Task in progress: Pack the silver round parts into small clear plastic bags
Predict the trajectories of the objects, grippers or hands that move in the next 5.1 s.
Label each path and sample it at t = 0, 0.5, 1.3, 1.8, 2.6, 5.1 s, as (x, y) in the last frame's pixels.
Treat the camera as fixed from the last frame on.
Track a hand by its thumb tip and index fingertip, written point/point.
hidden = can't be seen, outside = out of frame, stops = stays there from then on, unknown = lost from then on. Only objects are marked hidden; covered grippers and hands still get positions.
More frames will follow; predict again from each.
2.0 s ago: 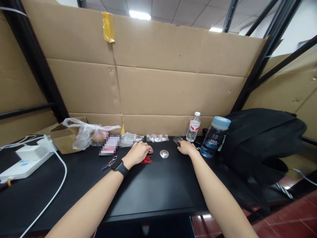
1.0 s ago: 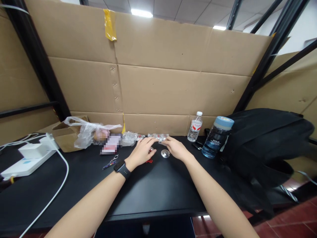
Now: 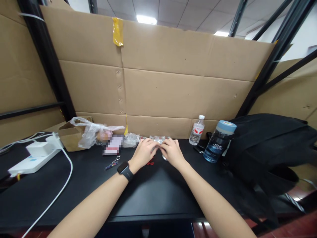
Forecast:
small clear plastic bag: (158, 142) (132, 139) hidden hidden hidden hidden
silver round part: (152, 153) (152, 153) (153, 152) (162, 141) (161, 142) hidden
small clear plastic bag: (142, 139) (142, 139) (142, 139) hidden hidden (141, 149)
left hand: (157, 148)/(159, 147) (128, 142)/(130, 141) (131, 147)/(136, 144) (151, 148)/(153, 148) (155, 145)/(155, 146) unknown
right hand: (161, 148)/(159, 148) (163, 149)/(160, 144) (152, 157)/(150, 148) (160, 147)/(166, 144) (158, 149)/(163, 139) (143, 151)/(142, 145)

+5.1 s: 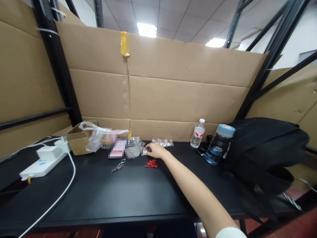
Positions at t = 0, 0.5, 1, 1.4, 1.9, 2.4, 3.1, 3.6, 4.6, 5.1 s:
small clear plastic bag: (145, 151) (149, 149) (156, 144) (171, 146) (174, 146) (162, 149) (161, 148) (161, 148) (172, 143) (189, 151)
right hand: (147, 154)/(146, 148) (153, 153)/(153, 151) (158, 144)/(156, 144) (171, 144)/(168, 144) (173, 145)/(169, 145) (163, 147)/(160, 148) (165, 146)/(163, 146) (165, 146)/(163, 145) (179, 143)/(178, 137) (173, 148)/(171, 144)

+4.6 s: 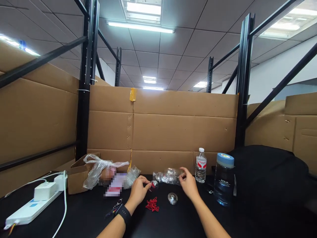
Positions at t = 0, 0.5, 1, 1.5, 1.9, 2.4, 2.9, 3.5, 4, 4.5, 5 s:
small clear plastic bag: (172, 176) (190, 186) (188, 185) (188, 185) (188, 185) (188, 185) (188, 185) (188, 185) (188, 185) (188, 185) (185, 182)
silver round part: (154, 184) (152, 188) (157, 188) (163, 183) (168, 184) (174, 193) (174, 193) (172, 198) hidden hidden hidden
silver round part: hidden hidden hidden hidden (151, 188) (155, 189) (150, 189) (149, 187) (163, 188) (172, 196) (172, 198)
left hand: (151, 184)/(151, 185) (151, 184)/(149, 188) (154, 183)/(152, 187) (157, 184)/(158, 182) (153, 190)/(155, 192) (150, 189)/(158, 191) (148, 189)/(150, 192) (149, 185)/(149, 187) (157, 186)/(158, 188) (151, 197)/(150, 200) (153, 196)/(153, 197)
right hand: (180, 177)/(179, 170) (174, 183)/(172, 179) (156, 194)/(154, 183) (158, 189)/(158, 178) (166, 192)/(163, 182) (173, 203)/(171, 196) (173, 200)/(170, 194) (169, 194)/(166, 186) (161, 197)/(158, 184) (172, 203)/(169, 192) (185, 188)/(183, 180)

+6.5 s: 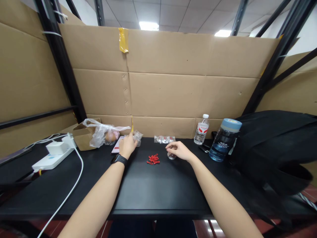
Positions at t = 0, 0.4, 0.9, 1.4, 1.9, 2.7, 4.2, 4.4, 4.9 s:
small clear plastic bag: hidden hidden hidden (171, 139) (171, 139) (177, 142) (163, 140) (162, 140) (160, 142)
left hand: (135, 140)/(133, 135) (128, 136)/(126, 130) (138, 141)/(139, 137) (134, 146)/(139, 143) (142, 147)/(142, 144) (139, 144)/(140, 138) (158, 143)/(158, 142) (159, 144)/(160, 143) (161, 144)/(160, 143)
right hand: (166, 151)/(166, 150) (168, 150)/(168, 149) (169, 150)/(168, 150) (174, 147)/(172, 146) (175, 147)/(172, 142) (180, 146)/(180, 143) (166, 142)/(169, 142) (164, 144)/(167, 144) (163, 144)/(162, 146)

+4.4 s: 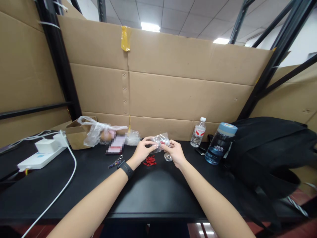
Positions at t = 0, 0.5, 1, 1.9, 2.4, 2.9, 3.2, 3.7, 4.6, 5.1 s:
small clear plastic bag: (160, 141) (157, 143) (174, 138) (162, 143) (163, 148) (136, 138) (133, 137) hidden hidden hidden
silver round part: (156, 141) (153, 142) (150, 148) hidden hidden (152, 149) (153, 148) (152, 147) (165, 148) (170, 152)
left hand: (157, 146)/(158, 144) (158, 145)/(157, 144) (149, 148)/(147, 150) (156, 148)/(159, 149) (158, 151)/(160, 153) (136, 145)/(139, 145) (137, 146)/(137, 143) (141, 143)/(142, 142) (155, 152)/(155, 153) (149, 150)/(154, 151)
right hand: (162, 145)/(164, 146) (161, 145)/(160, 147) (172, 140)/(177, 138) (165, 144)/(165, 137) (165, 143)/(165, 138) (162, 146)/(160, 147) (157, 153)/(153, 147) (156, 151)/(151, 142) (164, 155)/(161, 149) (171, 161)/(167, 153)

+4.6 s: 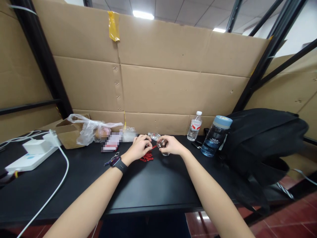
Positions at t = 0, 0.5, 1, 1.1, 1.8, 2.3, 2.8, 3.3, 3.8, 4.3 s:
silver round part: (161, 143) (167, 147) (166, 148) (166, 148) hidden hidden hidden hidden hidden hidden
silver round part: (148, 145) (149, 144) (146, 144) (145, 145) (156, 143) (165, 149) stops
small clear plastic bag: (160, 139) (160, 139) (160, 139) (160, 139) (160, 139) (160, 139) (160, 139) (168, 138) (171, 140) (167, 133)
silver round part: hidden hidden hidden hidden hidden hidden (160, 139) (168, 139) (171, 142) (171, 146)
left hand: (152, 147)/(151, 149) (146, 145)/(151, 146) (146, 145)/(148, 146) (145, 145)/(146, 147) (152, 143)/(154, 144) (148, 153)/(147, 154) (151, 148)/(149, 151) (152, 149)/(149, 152) (151, 149)/(149, 152) (149, 146)/(152, 144)
right hand: (161, 150)/(158, 144) (167, 155)/(164, 148) (165, 156)/(162, 150) (165, 155)/(162, 150) (152, 150)/(151, 139) (166, 155)/(162, 147) (164, 142)/(162, 138) (170, 140)/(171, 140) (176, 132)/(174, 133) (175, 128)/(175, 123)

